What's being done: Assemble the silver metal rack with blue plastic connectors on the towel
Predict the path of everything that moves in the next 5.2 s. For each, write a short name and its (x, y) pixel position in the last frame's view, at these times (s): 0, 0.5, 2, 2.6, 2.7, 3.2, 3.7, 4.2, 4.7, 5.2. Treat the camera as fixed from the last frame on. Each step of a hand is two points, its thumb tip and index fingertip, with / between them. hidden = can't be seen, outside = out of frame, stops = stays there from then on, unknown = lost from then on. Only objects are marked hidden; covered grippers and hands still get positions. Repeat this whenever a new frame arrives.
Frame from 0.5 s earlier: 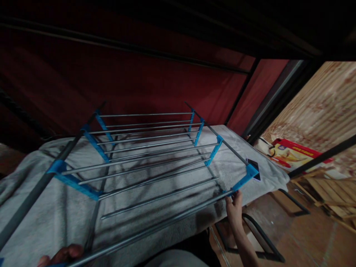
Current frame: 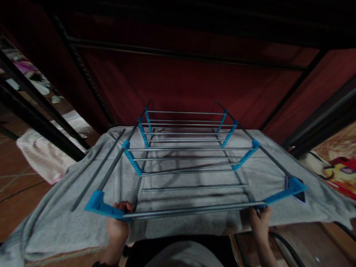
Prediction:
left hand: (125, 200)/(131, 211) (111, 201)/(114, 206) (120, 191)/(124, 199) (119, 194)/(127, 201) (120, 194)/(127, 200) (121, 193)/(127, 200) (129, 181)/(128, 179) (143, 172)/(142, 170) (142, 171)/(143, 169) (143, 170)/(143, 168)
right hand: (252, 207)/(258, 196) (238, 189)/(234, 185) (188, 173)/(179, 169) (192, 175)/(182, 173) (192, 176)/(181, 173) (187, 179)/(178, 176) (176, 171)/(168, 169) (175, 170)/(168, 168) stops

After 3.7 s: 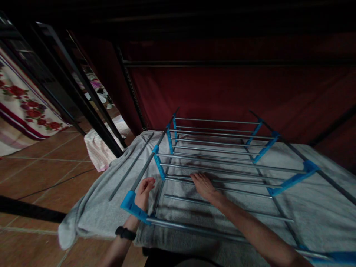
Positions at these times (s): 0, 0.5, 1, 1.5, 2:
left hand: (155, 183)/(153, 181) (167, 176)/(166, 174) stops

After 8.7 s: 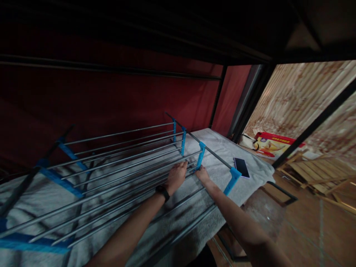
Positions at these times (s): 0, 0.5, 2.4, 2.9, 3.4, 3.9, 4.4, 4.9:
left hand: (185, 169)/(188, 163) (185, 166)/(190, 162) (198, 160)/(197, 162) (198, 161)/(198, 161) (199, 161)/(197, 161) (197, 166)/(200, 160) (191, 155)/(194, 154) (190, 157)/(194, 154)

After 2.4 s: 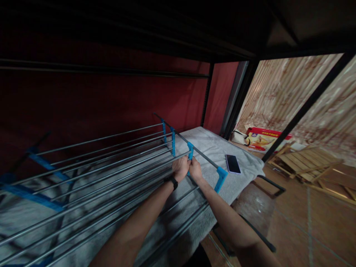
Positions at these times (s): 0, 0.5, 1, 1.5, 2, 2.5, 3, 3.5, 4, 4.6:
left hand: (189, 161)/(188, 162) (189, 161)/(189, 161) (189, 162)/(188, 161) (186, 167)/(190, 160) (180, 157)/(183, 155) (179, 158)/(184, 155) (179, 158)/(183, 155) (179, 157)/(183, 156) stops

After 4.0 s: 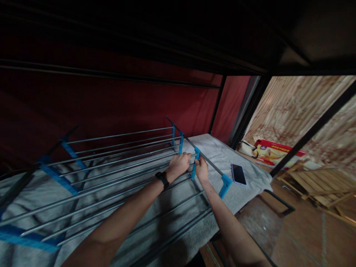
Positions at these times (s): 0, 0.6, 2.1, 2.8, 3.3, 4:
silver metal rack with blue connectors: (139, 180) (139, 180) (134, 187) (133, 189) (137, 186) (137, 186)
silver metal rod: (161, 215) (161, 215) (161, 215) (161, 215) (147, 224) (150, 218)
left hand: (188, 159)/(190, 159) (189, 159)/(190, 160) (184, 165)/(180, 165) (183, 175)/(187, 170) (169, 208)/(169, 208) (166, 210)/(170, 209)
right hand: (196, 160)/(195, 157) (196, 160)/(195, 157) (197, 162)/(199, 158) (197, 161)/(197, 157) (198, 170)/(198, 162) (198, 202)/(192, 194)

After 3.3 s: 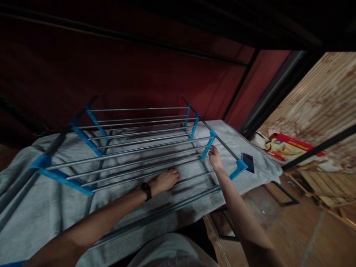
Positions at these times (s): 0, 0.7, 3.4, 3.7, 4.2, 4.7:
silver metal rod: (159, 189) (161, 185) (156, 208) (169, 197) (175, 193) (176, 192)
left hand: (178, 180)/(178, 180) (176, 182)/(179, 181) (178, 210)/(182, 204) (171, 202)/(183, 193) (174, 196)/(183, 189) (173, 197)/(183, 189)
right hand: (209, 152)/(209, 145) (207, 180)/(202, 172) unknown

